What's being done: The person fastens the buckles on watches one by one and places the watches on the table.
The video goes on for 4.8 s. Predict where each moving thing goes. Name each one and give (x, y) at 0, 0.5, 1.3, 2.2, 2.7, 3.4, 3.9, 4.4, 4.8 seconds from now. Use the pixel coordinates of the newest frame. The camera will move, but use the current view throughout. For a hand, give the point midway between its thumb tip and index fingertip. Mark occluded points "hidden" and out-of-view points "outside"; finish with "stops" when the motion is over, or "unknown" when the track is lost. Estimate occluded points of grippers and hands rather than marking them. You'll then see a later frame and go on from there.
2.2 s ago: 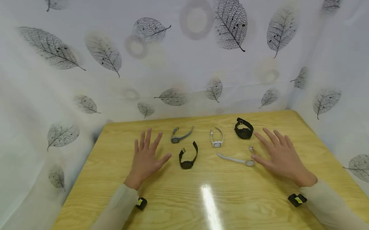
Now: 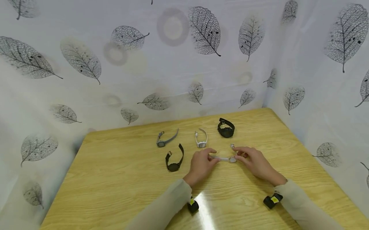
white watch with round face: (232, 160) (232, 160) (234, 149) (229, 152) (229, 153) (228, 150) (226, 148) (228, 148) (233, 150)
left hand: (219, 156) (219, 157) (219, 155) (221, 145) (222, 147) (220, 144) (217, 142) (216, 145) (215, 148)
right hand: (234, 153) (235, 157) (238, 148) (232, 151) (233, 151) (223, 155) (229, 149) (233, 147) (236, 144)

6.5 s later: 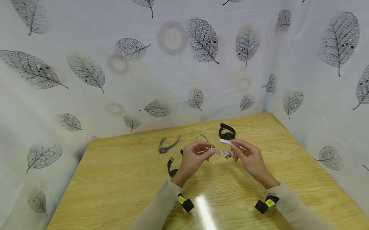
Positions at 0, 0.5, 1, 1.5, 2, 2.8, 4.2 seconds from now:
white watch with round face: (227, 154) (222, 153) (219, 155) (218, 155) (219, 155) (217, 156) (214, 156)
right hand: (232, 145) (226, 146) (220, 149) (219, 150) (221, 149) (220, 151) (215, 152)

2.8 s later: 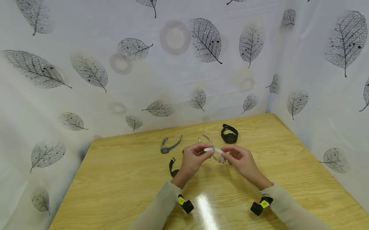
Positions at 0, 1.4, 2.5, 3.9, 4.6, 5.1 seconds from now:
right hand: (222, 152) (217, 153) (218, 143) (218, 142) (221, 142) (222, 142)

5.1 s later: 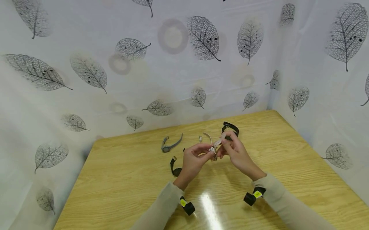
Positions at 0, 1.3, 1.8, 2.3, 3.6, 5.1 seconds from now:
right hand: (222, 140) (220, 140) (219, 139) (219, 140) (220, 141) (213, 145)

